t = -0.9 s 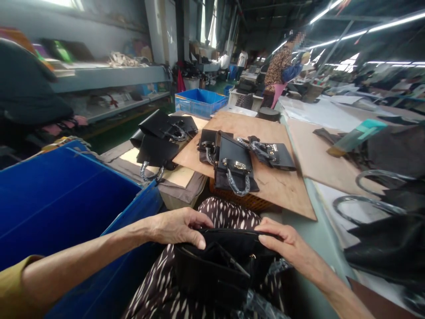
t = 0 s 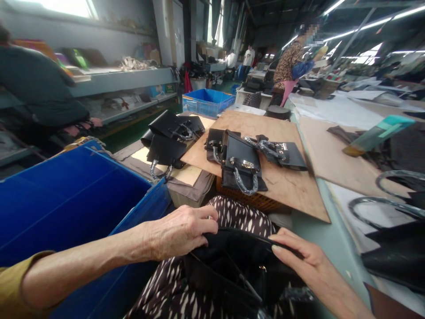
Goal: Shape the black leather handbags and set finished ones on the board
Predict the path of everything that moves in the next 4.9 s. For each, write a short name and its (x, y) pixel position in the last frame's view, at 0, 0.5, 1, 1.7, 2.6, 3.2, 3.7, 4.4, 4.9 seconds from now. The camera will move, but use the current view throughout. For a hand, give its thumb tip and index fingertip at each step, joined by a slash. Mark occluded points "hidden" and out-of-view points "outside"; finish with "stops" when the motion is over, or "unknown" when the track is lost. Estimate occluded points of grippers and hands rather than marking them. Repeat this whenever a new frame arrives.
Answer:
black leather handbag: (236, 273) (237, 276) (242, 270) (240, 267) (237, 263) (239, 266) (238, 264) (238, 268) (243, 263)
left hand: (205, 239)/(211, 241) (209, 246)/(207, 254) (213, 234)/(210, 232) (213, 233)/(220, 229) (226, 231)/(229, 234) (230, 236)/(236, 233) (240, 230)/(236, 231) (241, 230)/(234, 237) (242, 226)/(231, 227)
right hand: (271, 249)/(267, 247) (272, 244)/(264, 241) (276, 247)/(272, 250) (272, 243)/(276, 257) (259, 238)/(258, 242) (262, 237)/(258, 243) (262, 236)/(257, 239) (254, 233)/(252, 243) (286, 241)/(280, 245)

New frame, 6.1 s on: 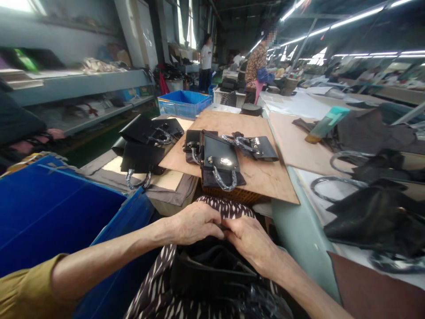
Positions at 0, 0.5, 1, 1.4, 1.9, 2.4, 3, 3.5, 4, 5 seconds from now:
black leather handbag: (216, 273) (229, 242) (229, 231) (241, 238) (236, 267) (236, 260) (236, 258) (233, 258) (232, 258) (238, 261)
left hand: (224, 237)/(216, 238) (212, 218)/(207, 201) unknown
right hand: (225, 231)/(219, 237) (250, 216)/(253, 225) (252, 218)/(249, 224) (271, 228)/(270, 236) (254, 239)/(258, 246) (255, 233)/(251, 221) (238, 213)/(231, 211) (237, 211)/(230, 214) (236, 213)/(232, 217) (228, 214)/(227, 220)

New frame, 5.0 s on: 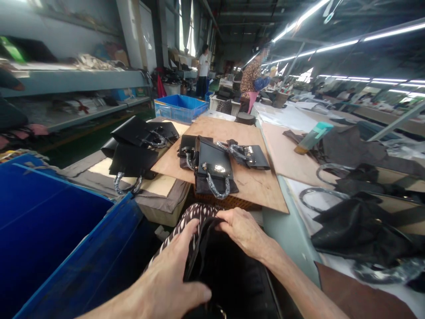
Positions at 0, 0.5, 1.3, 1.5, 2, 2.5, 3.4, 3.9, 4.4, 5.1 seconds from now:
black leather handbag: (229, 275) (195, 266) (192, 259) (182, 263) (178, 269) (184, 268) (196, 266) (196, 266) (194, 271) (198, 265)
left hand: (201, 281)/(198, 221) (159, 249)/(173, 242) (169, 248)/(183, 231) (170, 248)/(182, 230) (173, 228)/(177, 235) (175, 229)/(176, 239) (178, 235)/(177, 244) (180, 236)/(176, 247) (198, 235)/(193, 226) (201, 225)/(206, 228)
right hand: (220, 224)/(219, 230) (220, 224)/(225, 231) (212, 229)/(205, 209) (197, 226)/(189, 222) (185, 225)/(188, 232) (195, 224)/(194, 229) (209, 220)/(207, 219) (204, 216)/(205, 222) (203, 220)/(200, 222) (212, 219)/(208, 219)

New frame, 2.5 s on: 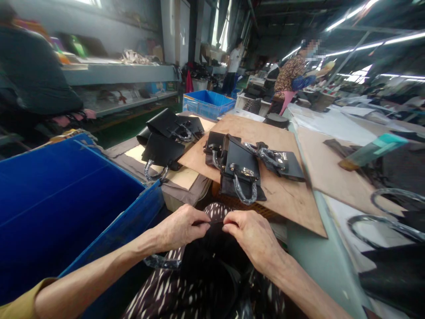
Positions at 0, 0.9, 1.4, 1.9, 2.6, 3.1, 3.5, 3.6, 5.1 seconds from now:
black leather handbag: (214, 270) (227, 272) (226, 273) (224, 277) (228, 271) (225, 276) (227, 269) (228, 269) (230, 272)
left hand: (207, 227)/(206, 238) (209, 235)/(207, 243) (211, 236)/(206, 246) (229, 239)/(223, 229) (233, 230)/(236, 234) (238, 238)/(229, 233) (236, 231)/(234, 233) (239, 233)/(235, 233) (249, 228)/(234, 232)
right hand: (225, 227)/(224, 232) (239, 226)/(238, 225) (234, 220)/(236, 228) (234, 224)/(231, 226) (244, 226)/(239, 225) (240, 222)/(235, 226) (250, 231)/(244, 223) (250, 228)/(244, 227) (250, 226)/(258, 235)

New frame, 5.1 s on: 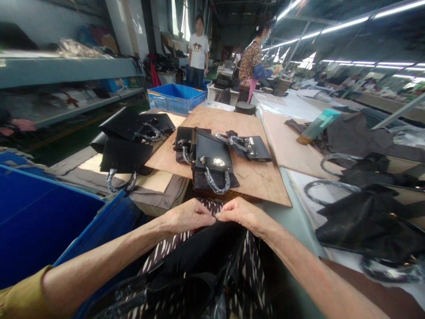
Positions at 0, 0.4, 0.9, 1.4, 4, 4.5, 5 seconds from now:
black leather handbag: (198, 273) (199, 270) (199, 266) (199, 265) hidden hidden (204, 221)
left hand: (215, 221)/(201, 229) (212, 219)/(207, 226) (212, 215)/(210, 222) (210, 212)/(208, 219) unknown
right hand: (218, 218)/(226, 225) (221, 212)/(226, 221) (228, 220)/(224, 217) (226, 219)/(225, 223) unknown

